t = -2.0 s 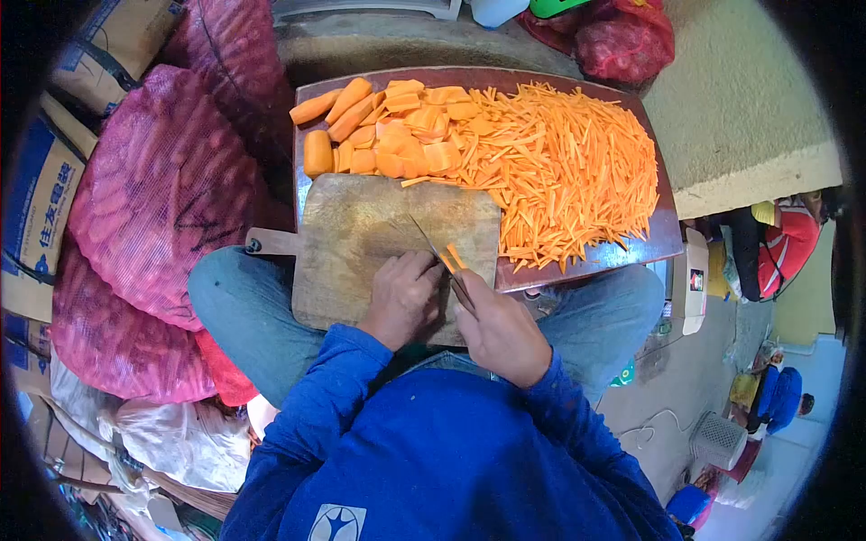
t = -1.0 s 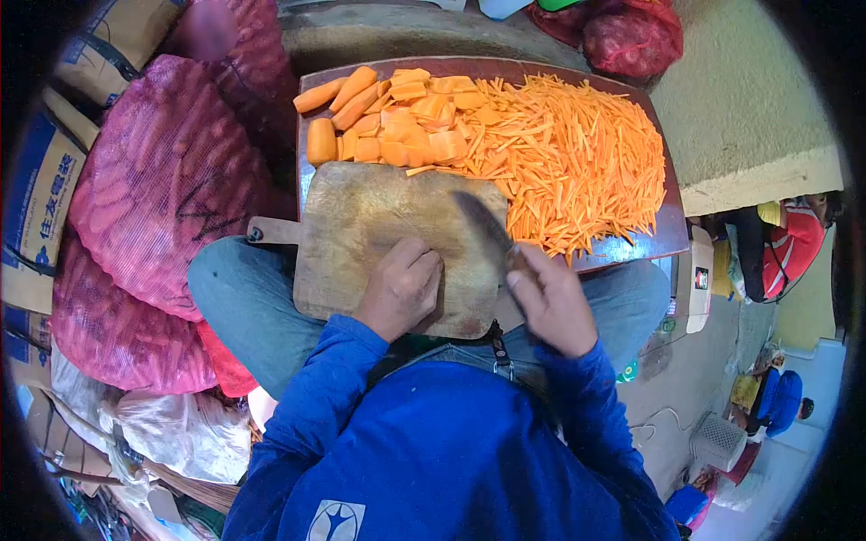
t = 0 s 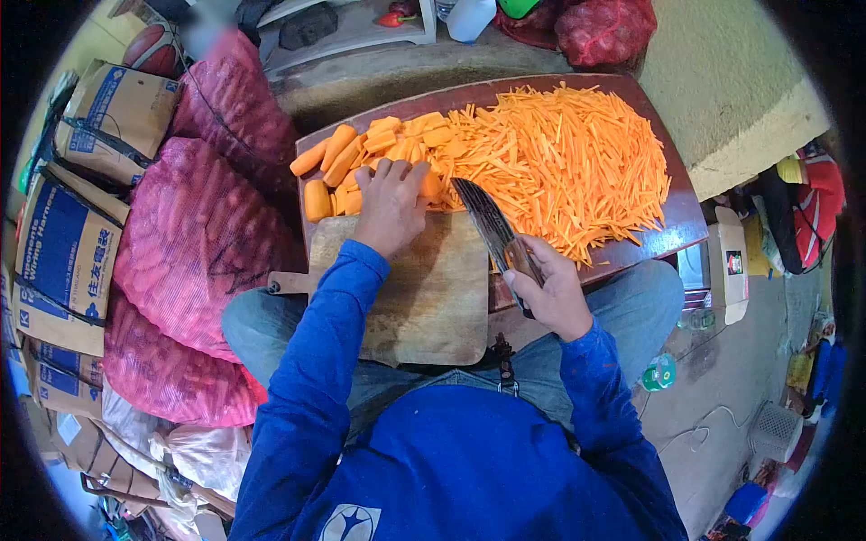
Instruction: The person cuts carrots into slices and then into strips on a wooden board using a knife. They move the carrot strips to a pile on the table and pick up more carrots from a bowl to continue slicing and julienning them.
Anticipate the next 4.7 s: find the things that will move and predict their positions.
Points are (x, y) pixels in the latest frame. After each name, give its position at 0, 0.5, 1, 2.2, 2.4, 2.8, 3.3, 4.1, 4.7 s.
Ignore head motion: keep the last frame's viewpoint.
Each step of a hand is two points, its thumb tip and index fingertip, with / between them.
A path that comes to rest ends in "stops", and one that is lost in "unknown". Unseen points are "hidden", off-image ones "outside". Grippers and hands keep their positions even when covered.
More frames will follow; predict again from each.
kitchen knife: (495, 235) (483, 247) (458, 297) (438, 290) (426, 271) (427, 276) (431, 292) (422, 289) (416, 282)
stack of carrot slices: (428, 185) (439, 275) stops
left hand: (421, 201)/(426, 167) (439, 287)/(431, 253) (442, 301)/(443, 275) (437, 303)/(438, 281) (432, 305)/(434, 284) (423, 308)/(429, 286) (422, 306)/(427, 284) (425, 304)/(425, 289) (425, 307)/(424, 291)
right hand: (509, 275)/(512, 241) (502, 285)/(501, 251) (480, 342)/(476, 306) (458, 329)/(455, 299) (450, 309)/(447, 281) (450, 319)/(444, 284) (453, 335)/(452, 302) (442, 328)/(442, 299) (437, 324)/(433, 283)

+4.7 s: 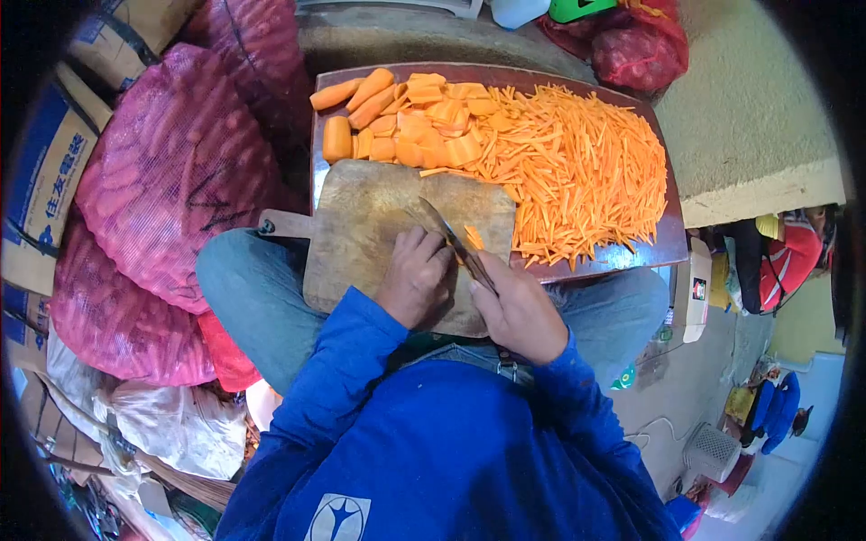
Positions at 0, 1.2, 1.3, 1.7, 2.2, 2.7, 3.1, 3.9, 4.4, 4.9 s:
kitchen knife: (456, 243) (573, 215) (562, 209) (558, 222) (571, 238) (543, 229) (522, 234) (514, 246) (516, 239) (518, 235)
few flat carrot slices: hidden hidden hidden hidden hidden hidden (457, 113) (474, 89) stops
left hand: (446, 272)/(449, 256) (437, 252)/(439, 246) (445, 245)/(445, 238) (546, 214)/(557, 175) (562, 224)/(579, 176) (526, 170)/(536, 139) (456, 133)/(469, 98) (472, 102)/(477, 83) (502, 106)/(499, 73) (449, 128)/(436, 105)
right hand: (471, 291)/(473, 248) (585, 254)/(584, 229) (574, 246)/(579, 216) (552, 268)/(556, 233) (551, 274)/(554, 237) (545, 276)/(552, 240) (538, 286)/(540, 250) (536, 291)/(527, 260) (536, 281)/(528, 253) (537, 273)/(527, 248)

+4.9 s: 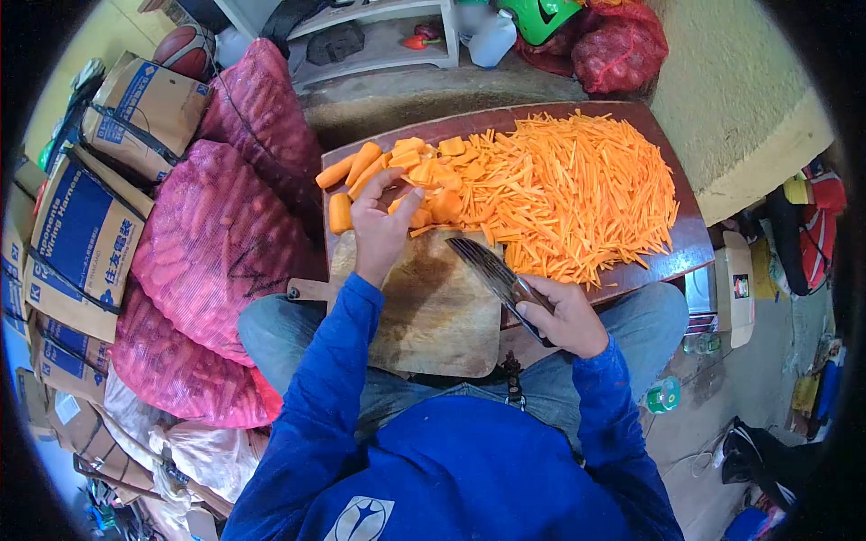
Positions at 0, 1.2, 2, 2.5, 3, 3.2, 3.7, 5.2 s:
kitchen knife: (498, 277) (498, 278) (451, 330) (440, 315) (438, 317) (423, 302) (427, 309) (409, 308)
stack of carrot slices: (399, 206) (430, 300) (432, 304) (434, 305) (430, 305) (430, 305) (430, 306) (425, 298)
left hand: (418, 191)/(405, 173) (439, 319)/(436, 288) (424, 325)/(426, 307) (424, 328)/(425, 302) (418, 332)/(423, 303) (416, 332)/(426, 303) (412, 334)/(427, 305) (411, 336)/(418, 314)
right hand: (519, 310)/(511, 287) (518, 306)/(506, 286) (472, 367)/(470, 336) (459, 355)/(461, 330) (457, 354)/(460, 333) (443, 340)/(444, 317) (447, 351)/(446, 323) (430, 347)/(431, 321)

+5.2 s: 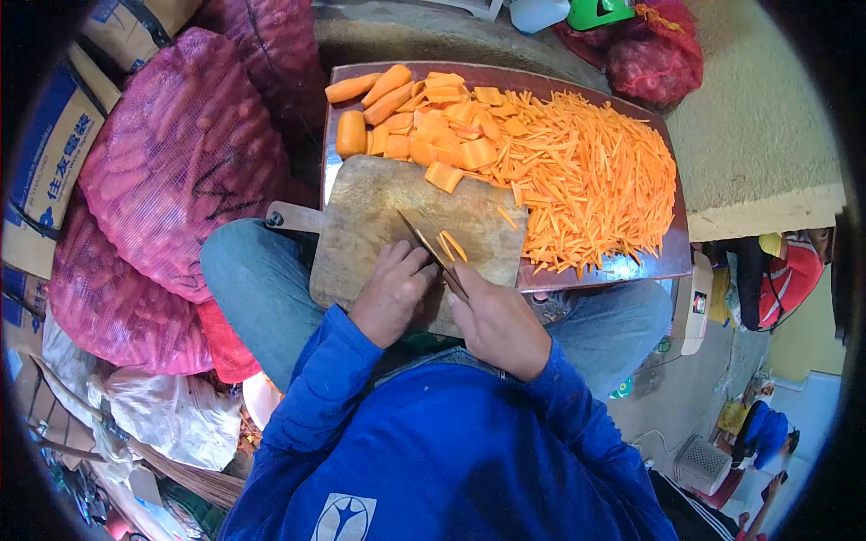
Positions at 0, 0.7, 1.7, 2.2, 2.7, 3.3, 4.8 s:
kitchen knife: (434, 257) (440, 266) (440, 265) (436, 269) (441, 293) (532, 231) (462, 281)
sliced carrot block: (444, 176) (444, 176) (444, 176) (444, 176) (444, 176) (444, 176) (433, 251)
left hand: (424, 289)/(436, 265) (425, 288)/(431, 266) (420, 289)/(426, 267) (421, 289)/(423, 271) (385, 254)/(387, 244) (418, 241)/(413, 229) (429, 276)/(430, 253)
right hand: (455, 306)/(458, 276) (462, 313)/(463, 283) (459, 312)/(458, 284) (456, 312)/(455, 283) (466, 337)/(463, 308) (547, 274)/(549, 252) (480, 325)/(480, 296)

